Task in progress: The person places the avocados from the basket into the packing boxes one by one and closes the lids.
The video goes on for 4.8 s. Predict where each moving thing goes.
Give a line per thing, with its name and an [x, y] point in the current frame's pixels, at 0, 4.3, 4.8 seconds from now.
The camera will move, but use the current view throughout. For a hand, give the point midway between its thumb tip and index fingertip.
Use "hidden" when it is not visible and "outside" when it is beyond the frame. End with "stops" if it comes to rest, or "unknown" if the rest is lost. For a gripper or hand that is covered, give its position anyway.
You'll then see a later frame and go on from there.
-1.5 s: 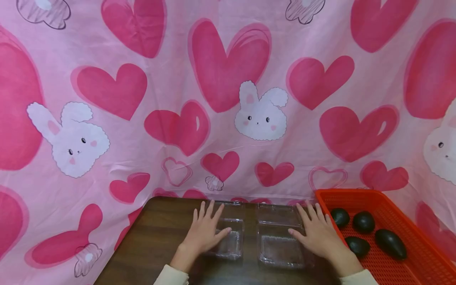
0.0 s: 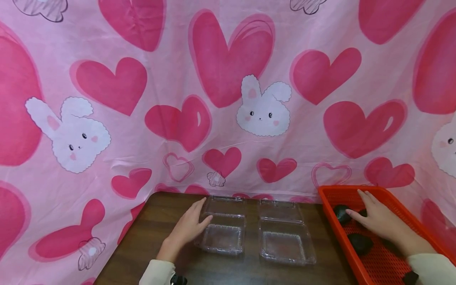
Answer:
left hand: [208, 210] [210, 234] [210, 234]

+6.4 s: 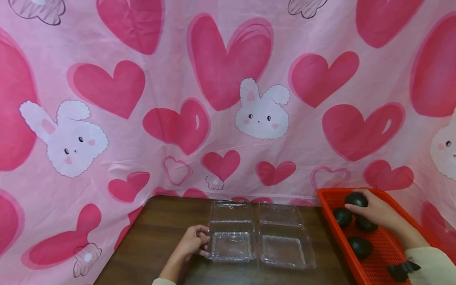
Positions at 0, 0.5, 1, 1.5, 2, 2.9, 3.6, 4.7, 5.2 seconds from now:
dark green avocado: [358, 204] [336, 201] [314, 203] [288, 210] [269, 216] [238, 226] [229, 238] [225, 240] [221, 241]
right hand: [354, 200] [331, 196] [309, 200] [282, 206] [263, 213] [233, 224] [225, 233] [223, 236] [223, 237]

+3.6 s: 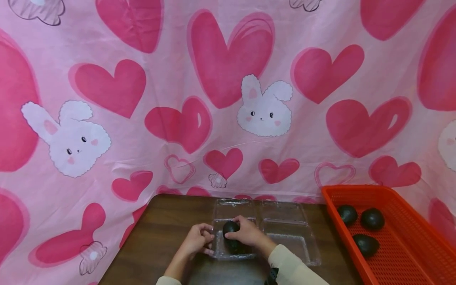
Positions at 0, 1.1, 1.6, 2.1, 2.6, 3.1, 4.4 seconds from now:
dark green avocado: [232, 236] [228, 238] [225, 239] stops
right hand: [229, 231] [227, 235] [227, 236] [229, 235] [238, 231] [254, 223] [309, 206]

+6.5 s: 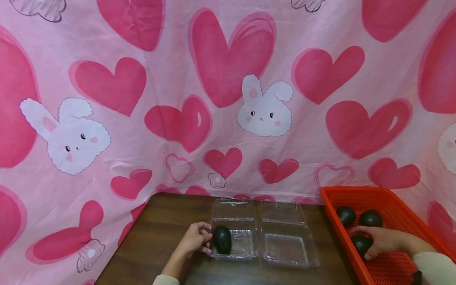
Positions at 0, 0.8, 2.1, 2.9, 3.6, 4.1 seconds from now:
dark green avocado: [361, 246] [356, 241] [360, 227] [357, 203] [342, 200] [322, 202]
right hand: [360, 246] [355, 247] [358, 229] [356, 202] [341, 198] [319, 200]

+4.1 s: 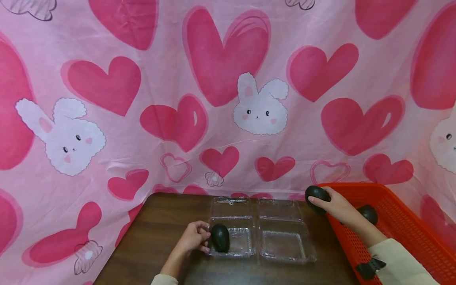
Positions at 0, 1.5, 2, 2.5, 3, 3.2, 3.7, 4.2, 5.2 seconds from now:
dark green avocado: [318, 199] [252, 221] [246, 227] [242, 232] [239, 235] stops
right hand: [315, 197] [251, 219] [244, 225] [239, 228] [235, 231] [235, 230] [236, 229] [244, 208] [243, 202]

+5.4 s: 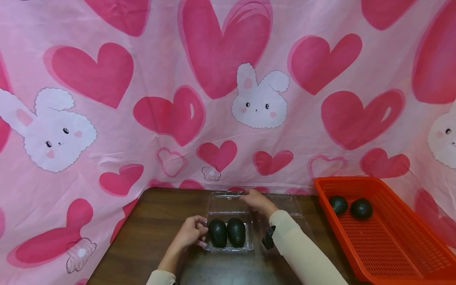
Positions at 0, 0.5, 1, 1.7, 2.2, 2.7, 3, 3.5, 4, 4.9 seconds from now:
clear plastic clamshell box: [229, 222] [229, 220] [229, 218] [229, 220] [229, 224] [229, 229] stops
right hand: [241, 197] [246, 195] [249, 187] [251, 188] [253, 201] [253, 217] [252, 224] [252, 232] stops

